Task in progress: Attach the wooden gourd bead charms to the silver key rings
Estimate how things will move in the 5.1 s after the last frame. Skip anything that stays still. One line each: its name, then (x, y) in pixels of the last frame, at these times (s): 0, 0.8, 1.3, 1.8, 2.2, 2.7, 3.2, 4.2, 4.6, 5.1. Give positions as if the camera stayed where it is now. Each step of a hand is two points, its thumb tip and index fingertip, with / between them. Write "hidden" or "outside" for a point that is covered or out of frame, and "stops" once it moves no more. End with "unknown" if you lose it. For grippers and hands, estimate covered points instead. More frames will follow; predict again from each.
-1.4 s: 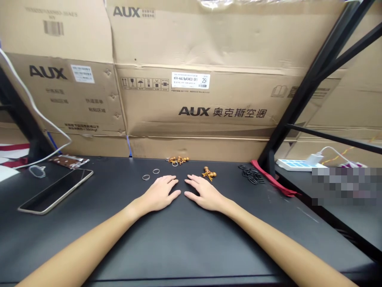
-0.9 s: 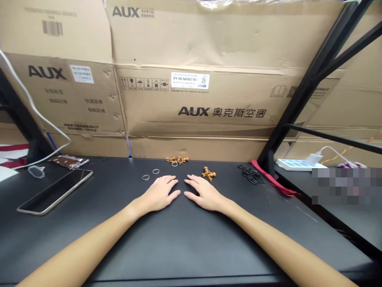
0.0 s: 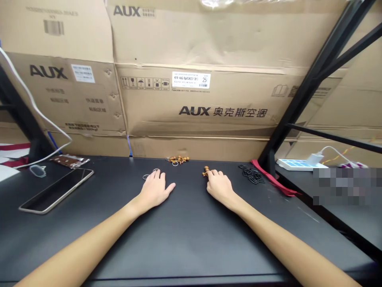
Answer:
silver key ring: (156, 170) (179, 186) (180, 188) (177, 186) (182, 188) (183, 184) (184, 188) (184, 187) (184, 187) (183, 190)
wooden gourd bead charm: (206, 174) (190, 187) (192, 188) (191, 190) (189, 192) (189, 193) (188, 196) (189, 195) (189, 196) (189, 192)
left hand: (173, 183)/(164, 175) (177, 186)/(180, 189) (179, 187)/(179, 191) (175, 186)/(175, 191) (180, 188)/(181, 192) (182, 185)/(182, 190) (184, 187)/(182, 195) (184, 187)/(183, 196) (184, 187)/(183, 196) (183, 187)/(184, 192)
right hand: (212, 181)/(209, 172) (195, 189)/(186, 186) (192, 187)/(188, 184) (194, 188)/(190, 190) (191, 189)/(188, 191) (187, 186)/(188, 188) (186, 187)/(189, 189) (186, 187)/(190, 188) (187, 188)/(189, 190) (189, 188)/(191, 187)

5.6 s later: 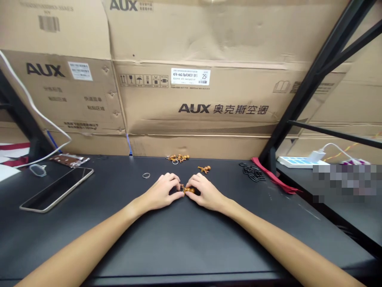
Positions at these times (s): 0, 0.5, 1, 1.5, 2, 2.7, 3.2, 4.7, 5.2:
silver key ring: (181, 187) (182, 186) (181, 189) (182, 186) (182, 186) (182, 187) (182, 188) (180, 163) (180, 163)
wooden gourd bead charm: (189, 190) (190, 188) (188, 190) (189, 187) (190, 185) (189, 187) (189, 185) (185, 160) (185, 160)
left hand: (183, 194)/(179, 193) (182, 191)/(181, 193) (181, 189)/(181, 193) (181, 188)/(181, 192) (181, 188)/(182, 192) (183, 191)/(181, 193) (181, 190)/(180, 191) (181, 189)/(179, 180) (181, 189)/(179, 180)
right hand: (188, 192)/(187, 191) (188, 190)/(187, 189) (187, 191)/(186, 189) (188, 188)/(188, 187) (189, 186)/(189, 185) (187, 189)/(186, 188) (190, 186)/(189, 181) (186, 192)/(184, 179) (186, 192)/(185, 179)

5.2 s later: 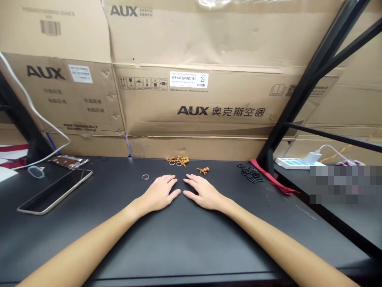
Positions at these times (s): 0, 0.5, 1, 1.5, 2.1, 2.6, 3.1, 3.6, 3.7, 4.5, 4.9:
silver key ring: (145, 177) (145, 177) (145, 177) (160, 180) (182, 184) (178, 189) (178, 188) stops
wooden gourd bead charm: (204, 170) (204, 170) (204, 170) (201, 172) (188, 186) (188, 185) (187, 186) stops
left hand: (180, 190)/(178, 181) (180, 190)/(178, 180) (179, 190)/(178, 181) (170, 184)/(162, 182) (177, 190)/(183, 189) (179, 188)/(178, 193) (176, 186)/(177, 190) (179, 186)/(179, 192) stops

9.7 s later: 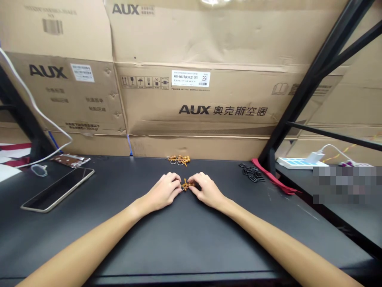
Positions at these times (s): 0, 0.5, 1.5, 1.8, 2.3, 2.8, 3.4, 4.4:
silver key ring: (182, 187) (177, 164) (177, 164) (177, 164) (177, 164) (177, 164) (177, 164) (185, 185)
wooden gourd bead charm: (187, 186) (181, 163) (181, 163) (181, 163) (181, 163) (181, 163) (181, 163) (191, 185)
left hand: (181, 188)/(180, 192) (181, 188)/(179, 179) (176, 185)/(176, 176) (176, 185)/(176, 176) (176, 185)/(176, 176) (177, 185)/(177, 175) (181, 179)/(181, 170) (187, 188)/(186, 190)
right hand: (192, 186)/(189, 184) (186, 192)/(185, 178) (189, 190)/(187, 176) (192, 187)/(191, 173) (194, 185)/(193, 172) (189, 193)/(186, 177) (189, 192)/(186, 176) (191, 186)/(186, 185)

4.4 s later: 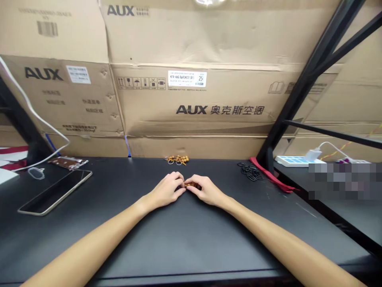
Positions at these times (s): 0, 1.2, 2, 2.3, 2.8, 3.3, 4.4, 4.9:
silver key ring: (183, 186) (185, 184) (184, 185) (184, 185) hidden hidden (162, 168) (162, 168)
wooden gourd bead charm: (189, 185) (192, 183) (190, 185) (192, 183) (195, 172) (196, 175) hidden hidden
wooden gourd charm with key ring: (175, 159) (175, 159) (175, 159) (175, 159) (175, 159) (175, 161) (184, 187) (185, 186)
left hand: (185, 189)/(185, 190) (184, 186)/(184, 190) (186, 188)/(185, 192) (185, 188)/(185, 191) (170, 175)/(170, 175) (173, 172)/(176, 167) (182, 191)/(183, 196) (183, 190)/(183, 194)
right hand: (189, 186)/(184, 186) (191, 186)/(189, 185) (189, 187)/(187, 187) (191, 185)/(189, 184) (198, 178)/(194, 174) (197, 177)/(194, 173) (189, 186)/(189, 191) (190, 184)/(189, 189)

